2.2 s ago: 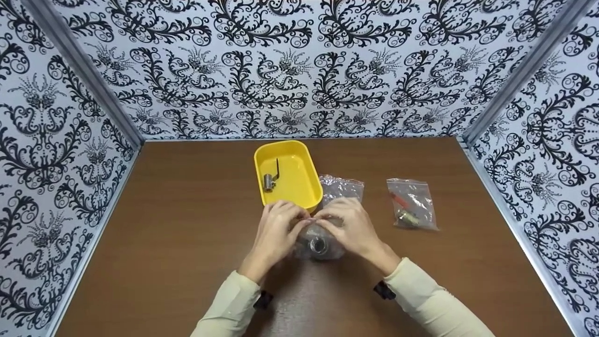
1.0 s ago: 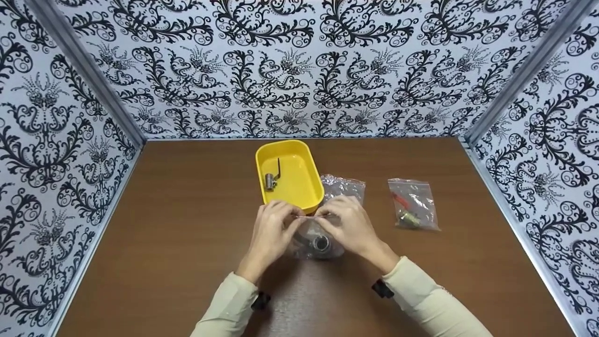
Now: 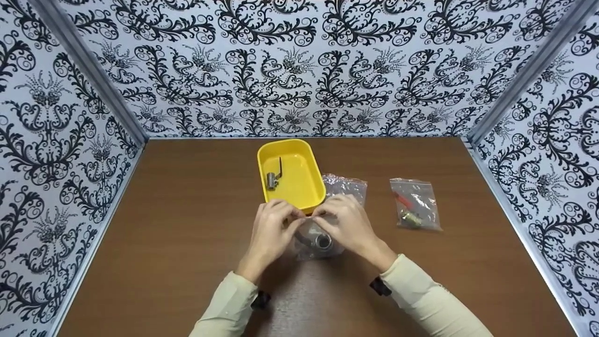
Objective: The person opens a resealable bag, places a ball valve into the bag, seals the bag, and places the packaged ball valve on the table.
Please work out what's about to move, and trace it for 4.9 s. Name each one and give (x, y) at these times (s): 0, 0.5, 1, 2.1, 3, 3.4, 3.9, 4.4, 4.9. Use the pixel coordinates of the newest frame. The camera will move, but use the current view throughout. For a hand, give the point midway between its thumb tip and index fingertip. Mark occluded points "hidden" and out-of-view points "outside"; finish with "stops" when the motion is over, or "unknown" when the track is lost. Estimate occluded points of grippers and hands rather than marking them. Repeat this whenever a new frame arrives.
left hand: (306, 221) (301, 221) (296, 219) (304, 221) (299, 218) (297, 216) (291, 216) stops
right hand: (314, 219) (315, 219) (315, 218) (309, 219) (323, 215) (330, 213) (339, 209) (344, 211) (327, 236)

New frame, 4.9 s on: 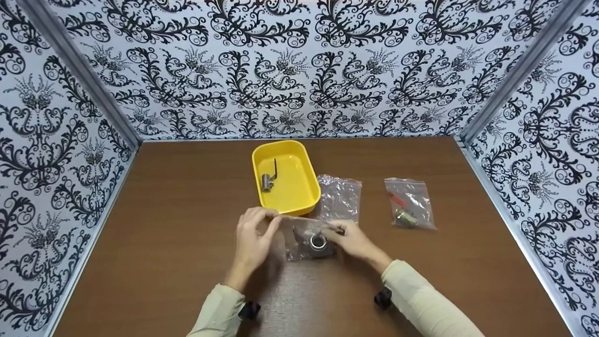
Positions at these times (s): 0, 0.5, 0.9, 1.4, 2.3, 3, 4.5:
clear resealable bag with large steel valve: (310, 239) (315, 232) (336, 233) (387, 215) hidden (456, 205) (456, 205)
left hand: (282, 219) (280, 218) (283, 218) (275, 222) (268, 228) (271, 229) (285, 239)
right hand: (322, 237) (331, 228) (352, 221) (406, 204) unknown

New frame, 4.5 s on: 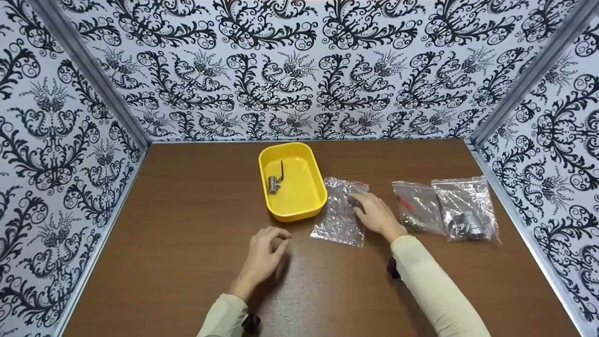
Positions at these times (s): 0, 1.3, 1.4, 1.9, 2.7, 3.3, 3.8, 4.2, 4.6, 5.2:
clear resealable plastic bag: (341, 213) (341, 231) (343, 235) (324, 242) (303, 250) (301, 251) (303, 251) (306, 254) (305, 253) (300, 260)
left hand: (291, 242) (311, 244) (313, 244) (334, 255) (338, 260) (337, 262) (332, 265) (329, 269) (328, 256) (319, 243)
right hand: (353, 204) (371, 219) (371, 224) (359, 248) (335, 262) (336, 261) (336, 249) (336, 235) (333, 233) (323, 232)

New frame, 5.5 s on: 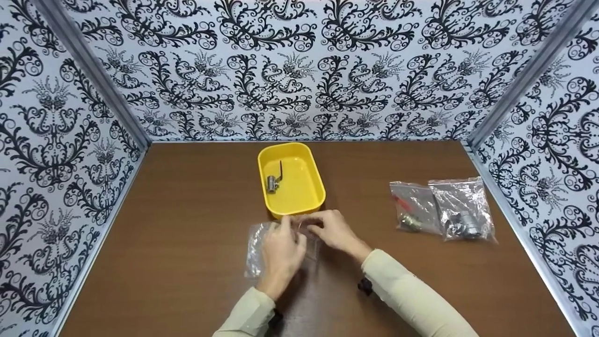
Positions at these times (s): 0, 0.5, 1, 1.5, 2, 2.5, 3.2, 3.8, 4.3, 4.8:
clear resealable plastic bag: (281, 248) (269, 246) (268, 245) (270, 245) (270, 244) (268, 243) (268, 240) (272, 240) stops
small steel ball valve with blue handle: (273, 183) (273, 183) (273, 183) (273, 183) (285, 175) (287, 176) (283, 176) (296, 191) (299, 207) hidden
yellow plastic tray: (291, 180) (291, 180) (308, 181) (313, 183) stops
left hand: (299, 232) (287, 232) (288, 231) (289, 232) (292, 232) (291, 234) (292, 231) (294, 228) stops
right hand: (305, 225) (301, 213) (309, 214) (297, 191) (298, 195) (305, 200) (302, 193) (313, 205) (311, 222) (305, 243)

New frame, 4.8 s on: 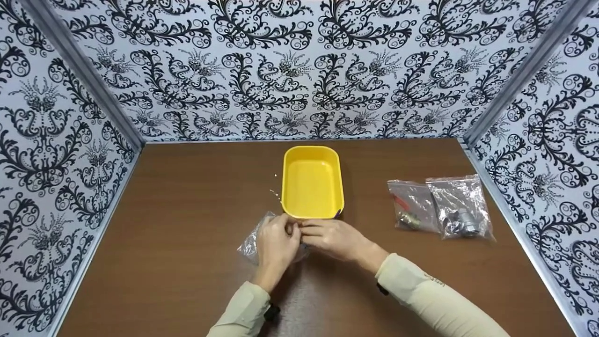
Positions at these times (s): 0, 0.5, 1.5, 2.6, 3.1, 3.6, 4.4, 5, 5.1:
clear resealable plastic bag: (273, 240) (276, 247) (273, 247) (303, 248) (323, 235) (319, 235) (301, 236) (309, 234) (308, 234)
small steel ball valve with blue handle: hidden hidden hidden (297, 248) (317, 248) (314, 253) (294, 245) (303, 245) (303, 245)
left hand: (295, 228) (299, 230) (296, 224) (291, 216) (293, 230) (301, 225) (298, 218) (305, 219) (305, 220)
right hand: (305, 244) (303, 239) (299, 249) (313, 227) (335, 214) (324, 208) (304, 220) stops

